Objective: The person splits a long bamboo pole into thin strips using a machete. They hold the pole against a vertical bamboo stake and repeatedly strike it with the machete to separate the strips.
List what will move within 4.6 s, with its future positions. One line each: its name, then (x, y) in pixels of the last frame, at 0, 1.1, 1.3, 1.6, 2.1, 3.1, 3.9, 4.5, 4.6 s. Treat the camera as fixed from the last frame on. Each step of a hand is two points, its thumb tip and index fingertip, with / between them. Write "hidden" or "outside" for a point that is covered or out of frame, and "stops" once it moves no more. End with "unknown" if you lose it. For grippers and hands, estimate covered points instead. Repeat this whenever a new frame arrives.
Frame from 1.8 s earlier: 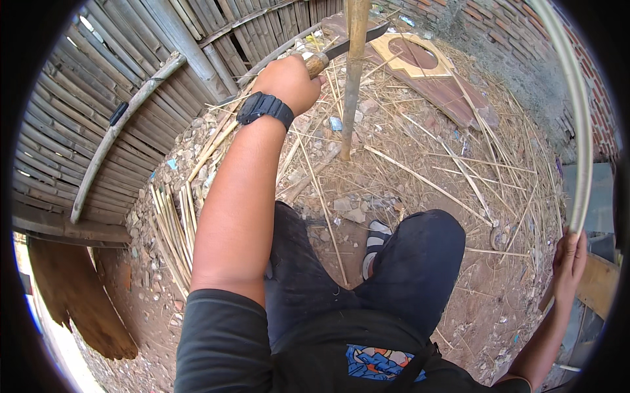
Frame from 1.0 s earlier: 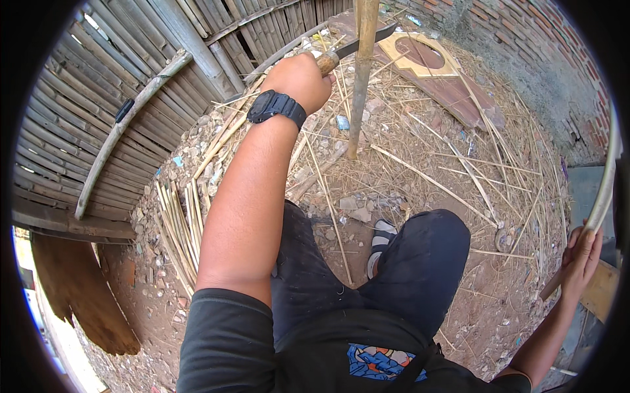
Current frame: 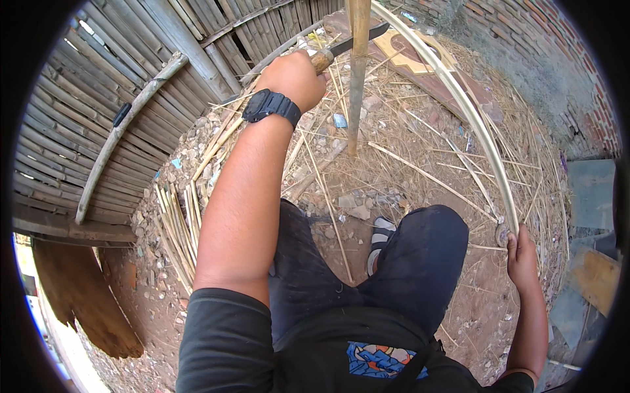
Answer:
machete with wooden handle: (339, 49) (336, 48) (355, 42) (370, 36) (393, 37) (398, 38) (398, 39) (406, 57) (405, 54)
thick tan bamboo pole: (358, 65) (358, 63) (371, 64) (384, 58) (404, 60) (408, 60) (407, 62) (416, 66) (414, 64)
long pale split bamboo slat: (472, 116) (601, 211) (567, 130) (528, 116) (484, 126) (569, 140) (594, 214) (486, 176) (504, 162)
left hand: (327, 76)/(300, 71) (322, 77)/(297, 71) (339, 68)/(315, 60) (353, 58)/(330, 49) (376, 53)/(355, 43) (379, 54)/(357, 44) (377, 54)/(359, 45) (382, 87)/(376, 79) (377, 83)/(371, 74)
right hand: (517, 232)/(518, 231) (595, 219)/(589, 208) (543, 208)/(540, 205) (543, 212)/(534, 216) (510, 221)/(511, 220) (559, 221)/(552, 217) (587, 218)/(582, 209) (511, 269)/(510, 273) (520, 272)/(517, 277)

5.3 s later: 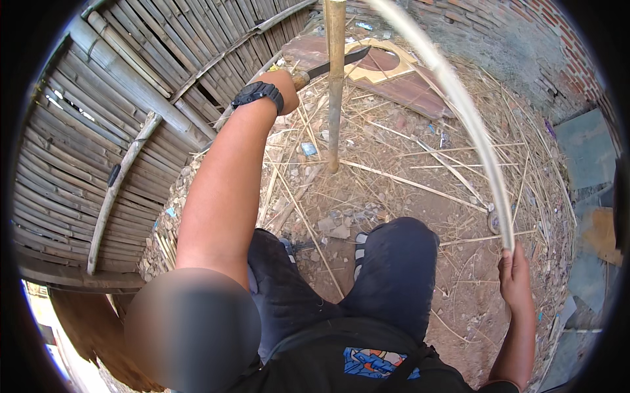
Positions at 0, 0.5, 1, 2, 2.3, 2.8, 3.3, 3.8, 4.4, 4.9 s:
machete with wooden handle: (317, 72) (323, 74) (331, 78) (334, 84) (330, 83) stops
thick tan bamboo pole: (336, 79) (341, 82) (346, 83) (349, 87) (345, 87) (345, 87) (339, 89) stops
long pale split bamboo slat: (476, 133) (592, 161) (520, 112) (553, 112) (435, 144) (433, 145) (518, 110) (448, 132) (441, 132) (430, 132)
left hand: (285, 97)/(280, 90) (288, 93)/(284, 90) (301, 101)/(298, 95) (325, 93)/(304, 100) (322, 93)/(301, 101) (324, 92)/(303, 97) (316, 91)/(299, 99) (319, 94)/(298, 102) stops
right hand: (506, 251)/(504, 251) (558, 240)/(548, 235) (527, 232)/(519, 234) (537, 238)/(529, 235) (491, 273)/(491, 266) (477, 266)/(475, 260) (522, 247)/(516, 240) (493, 250)/(490, 254) (496, 238)/(496, 241) (482, 230)/(483, 232)

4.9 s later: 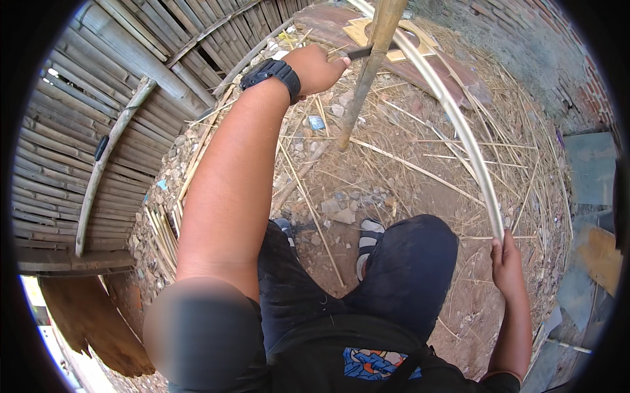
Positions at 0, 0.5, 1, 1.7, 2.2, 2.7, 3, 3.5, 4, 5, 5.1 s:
machete with wooden handle: (357, 54) (355, 57) (357, 60) (359, 66) (303, 61) (249, 91) (247, 88) (260, 95) (288, 82) (371, 47) (394, 29)
thick tan bamboo pole: (372, 64) (370, 64) (372, 64) (378, 57) (326, 56) (261, 68) (260, 68) (245, 62) (273, 56) (352, 36) (351, 43)
long pale split bamboo slat: (461, 124) (599, 167) (505, 107) (451, 133) (438, 115) (349, 96) (425, 82) (452, 197) stops
left hand: (350, 61)/(321, 71) (345, 64)/(316, 85) (349, 71)/(319, 78) (349, 78)/(323, 87) (291, 77)/(267, 93) (242, 109)/(228, 126) (232, 110)/(239, 130) (267, 107)/(286, 110) (269, 133)/(284, 134) (219, 125)/(232, 126) (213, 125)/(228, 127)
right hand: (500, 238)/(499, 238) (561, 225)/(553, 218) (517, 228)/(510, 232) (486, 235)/(483, 226) (497, 221)/(493, 213) (436, 159)/(437, 149) (470, 156)/(469, 153) (428, 144)/(425, 138) (306, 112)/(317, 112) (393, 72)/(400, 80) (411, 53)/(412, 69)

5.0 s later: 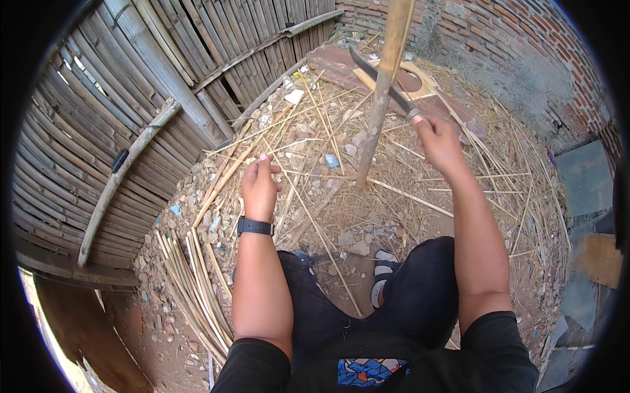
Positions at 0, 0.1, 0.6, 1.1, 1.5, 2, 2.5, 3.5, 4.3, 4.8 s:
machete with wooden handle: (398, 97) (419, 84) (384, 125) (386, 140) (384, 119) (380, 143) (382, 132) (396, 132) (393, 155) (374, 159)
thick tan bamboo pole: (383, 86) (385, 93) (375, 102) (376, 125) (375, 91) (377, 107) (372, 103) (384, 103) (389, 121) (369, 110)
left hand: (264, 155)/(273, 158) (259, 154)/(269, 159) (251, 152)/(262, 155) (251, 152)/(264, 153) (242, 154)/(255, 154) (240, 154)/(254, 155) (234, 155)/(249, 153) (236, 156)/(252, 156) (244, 150)/(259, 150) (242, 152)/(256, 152)
right hand: (416, 119)/(419, 125) (433, 105)/(430, 117) (396, 141)/(403, 144) (397, 153)/(408, 150) (399, 140)/(403, 145) (386, 164)/(392, 166) (390, 158)/(396, 161) (410, 149)/(419, 157) (403, 161)/(412, 164) (376, 171)/(379, 178)

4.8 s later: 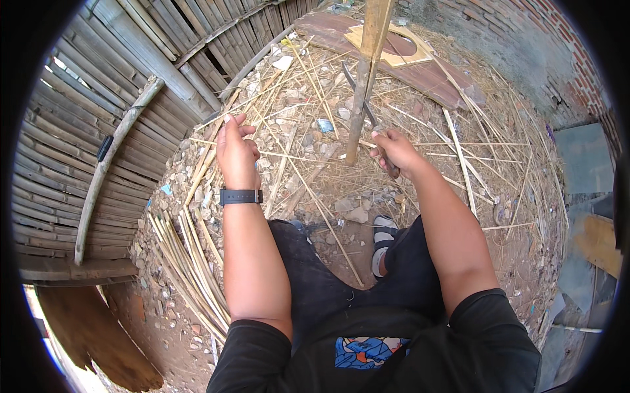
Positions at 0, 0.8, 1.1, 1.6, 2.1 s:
machete with wooden handle: (371, 120) (352, 116) (378, 94) (364, 124) (383, 71)
thick tan bamboo pole: (365, 69) (338, 78) (369, 56) (357, 75) (363, 43)
right hand: (375, 132)/(377, 140) (357, 129)/(368, 140) (387, 106)/(386, 125) (368, 137)/(376, 149) (386, 89)/(380, 105)

